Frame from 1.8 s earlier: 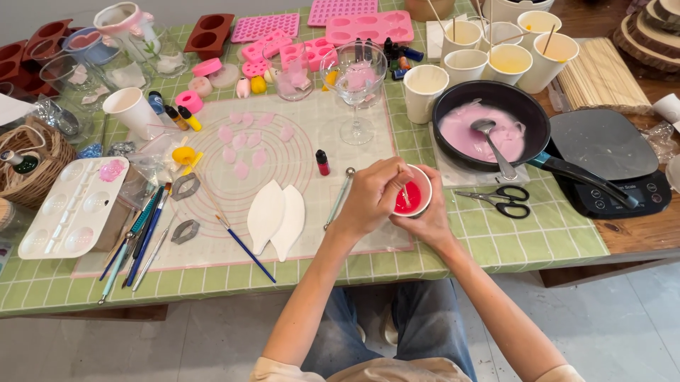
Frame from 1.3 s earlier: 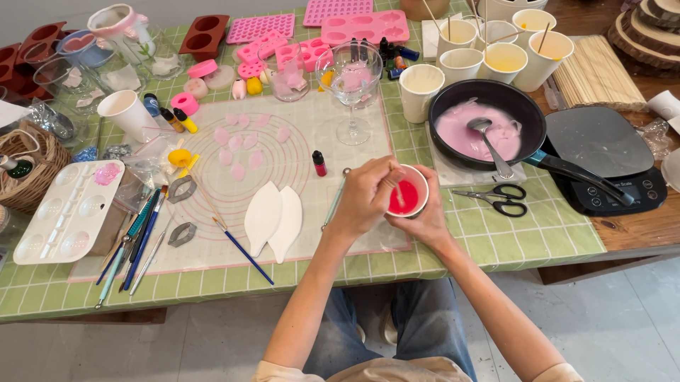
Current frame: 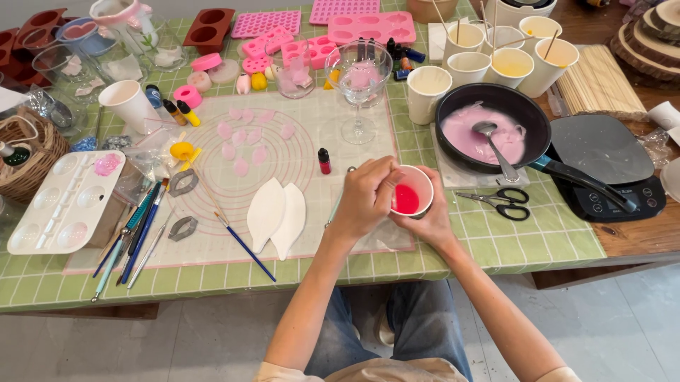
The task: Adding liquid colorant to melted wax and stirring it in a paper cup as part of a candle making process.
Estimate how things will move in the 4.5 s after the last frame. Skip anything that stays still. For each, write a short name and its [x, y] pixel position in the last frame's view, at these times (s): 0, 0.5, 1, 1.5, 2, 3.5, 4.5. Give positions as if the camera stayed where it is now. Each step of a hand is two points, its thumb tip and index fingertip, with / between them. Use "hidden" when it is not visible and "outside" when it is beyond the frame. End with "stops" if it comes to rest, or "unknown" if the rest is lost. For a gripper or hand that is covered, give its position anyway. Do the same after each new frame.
wooden stirring stick: [393, 195] [377, 174] [369, 169] stops
dark red colorant bottle: hidden hidden hidden hidden hidden outside [370, 160]
black bottle cap: hidden hidden hidden hidden hidden outside [380, 142]
left hand: [400, 170]/[395, 174] [382, 160]/[371, 152] [309, 145]/[311, 138] [272, 88]/[271, 86] [291, 30]/[290, 28] outside [377, 171]/[382, 169]
right hand: [390, 213]/[414, 168] [390, 209]/[418, 160] [420, 187]/[431, 149] [440, 30]/[437, 13] [399, 22]/[396, 22] outside [383, 152]/[372, 138]

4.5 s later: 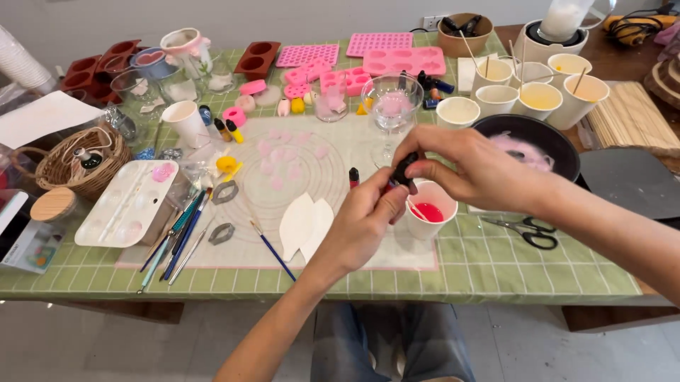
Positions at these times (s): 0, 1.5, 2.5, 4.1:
dark red colorant bottle: [397, 180] [382, 225] [397, 208] [424, 177]
black bottle cap: [408, 164] [400, 208] [414, 199] [474, 228]
left hand: [404, 191]/[408, 189] [349, 220]/[355, 215] [384, 201]/[397, 199] [444, 180]/[426, 181]
right hand: [410, 173]/[401, 161] [404, 220]/[394, 205] [415, 205]/[410, 185] [478, 231]/[474, 222]

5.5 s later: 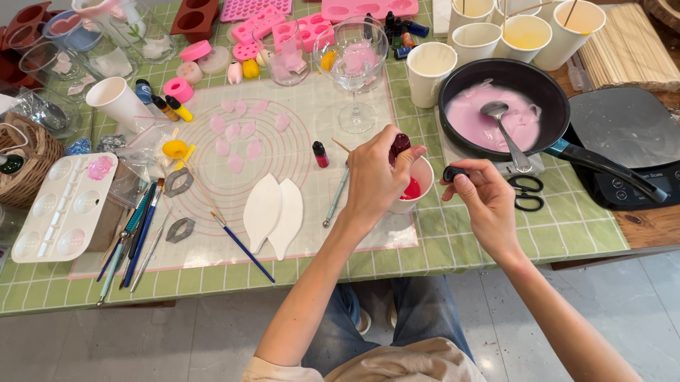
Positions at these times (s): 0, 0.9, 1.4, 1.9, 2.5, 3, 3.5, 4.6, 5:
paper cup of red wax: [414, 185] [414, 185] [414, 185] [414, 185] [406, 186] [406, 194] [406, 197] stops
wooden stirring stick: [341, 145] [341, 145] [341, 145] [341, 145] [341, 145] [384, 194] [382, 210] hidden hidden
dark red colorant bottle: [399, 146] [371, 181] [332, 216] [359, 240] [312, 182] stops
black bottle cap: [454, 174] [406, 178] [365, 208] [368, 238] [332, 198] [307, 170] stops
left hand: [421, 147]/[402, 150] [382, 176]/[387, 168] [345, 209]/[350, 196] [368, 244]/[360, 220] [347, 183]/[324, 152] [395, 185]/[390, 186] [397, 195]/[391, 196] [400, 189]/[395, 188] [407, 194]/[402, 193]
right hand: [457, 179]/[452, 168] [415, 185]/[414, 162] [411, 201]/[381, 165] [393, 229]/[401, 226] [392, 208]/[414, 163] [391, 215]/[410, 169] stops

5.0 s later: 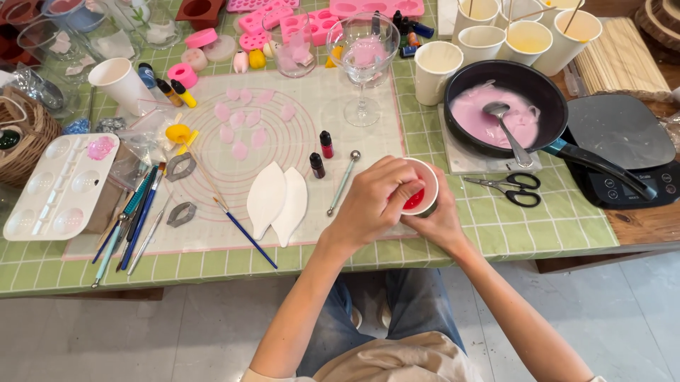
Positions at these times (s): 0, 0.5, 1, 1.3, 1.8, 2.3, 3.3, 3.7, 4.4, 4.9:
paper cup of red wax: [418, 189] [418, 188] [419, 187] [418, 186] [420, 185] [420, 186] [413, 184] [434, 170] [435, 167] [430, 174]
wooden stirring stick: hidden hidden hidden hidden [411, 183] [398, 177] [376, 167] [340, 151] [344, 167] [343, 160]
left hand: [417, 182]/[411, 182] [411, 176]/[409, 174] [411, 175]/[407, 172] [408, 165]/[405, 164] [412, 170]/[410, 166] [416, 175]/[416, 170] [362, 150]/[368, 165] [302, 137]/[318, 157] [335, 152]/[339, 163] [325, 149]/[336, 168]
right hand: [397, 208]/[415, 166] [397, 208]/[418, 163] [397, 207]/[418, 162] [397, 207]/[418, 162] [399, 206]/[418, 161] [397, 207]/[418, 162] [394, 207]/[420, 162] [408, 189]/[439, 155] [411, 184]/[442, 156] [409, 192]/[437, 156]

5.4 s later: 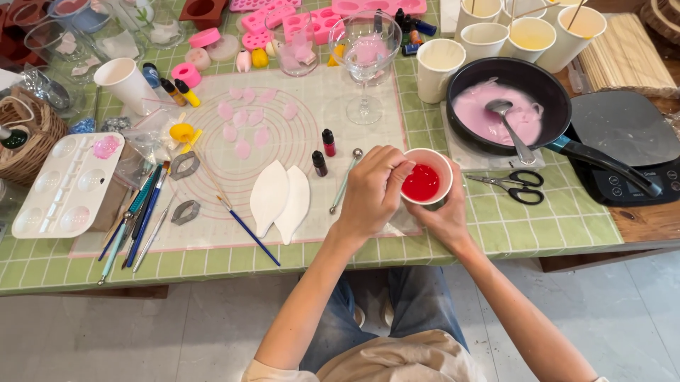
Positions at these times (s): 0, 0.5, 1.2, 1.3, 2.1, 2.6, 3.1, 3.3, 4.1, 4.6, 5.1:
wooden stirring stick: [410, 174] hidden hidden hidden hidden hidden [405, 174] [389, 174] hidden hidden [410, 178]
left hand: [408, 164]/[403, 167] [422, 172]/[417, 172] [423, 166]/[421, 162] [421, 165]/[419, 161] [423, 162]/[421, 158] [421, 161]/[417, 157] [408, 160]/[399, 166] [401, 163]/[391, 172] [420, 176]/[413, 172] [414, 172]/[408, 172] [409, 160]/[401, 167]

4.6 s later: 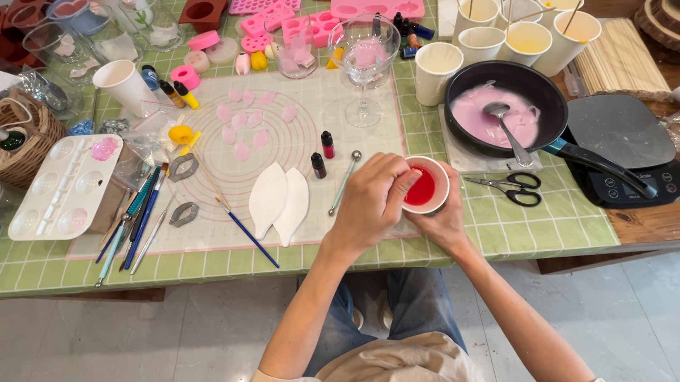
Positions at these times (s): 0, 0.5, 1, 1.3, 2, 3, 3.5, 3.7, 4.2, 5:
wooden stirring stick: hidden [410, 181] [408, 175] [409, 177] [393, 159] [393, 159] [393, 159] [393, 159] [393, 159] [399, 188]
dark red colorant bottle: [319, 167] [319, 167] [319, 167] [319, 167] [319, 167] [339, 121] stops
black bottle cap: [316, 157] [316, 157] [316, 157] [316, 157] [316, 157] [338, 112] stops
left hand: [415, 175]/[409, 174] [410, 162]/[401, 170] [408, 163]/[403, 162] [409, 159]/[403, 163] [319, 156]/[308, 137] [344, 124]/[339, 108] [346, 192]/[344, 184] [344, 203]/[346, 198] [353, 206]/[350, 192] [407, 206]/[406, 197]

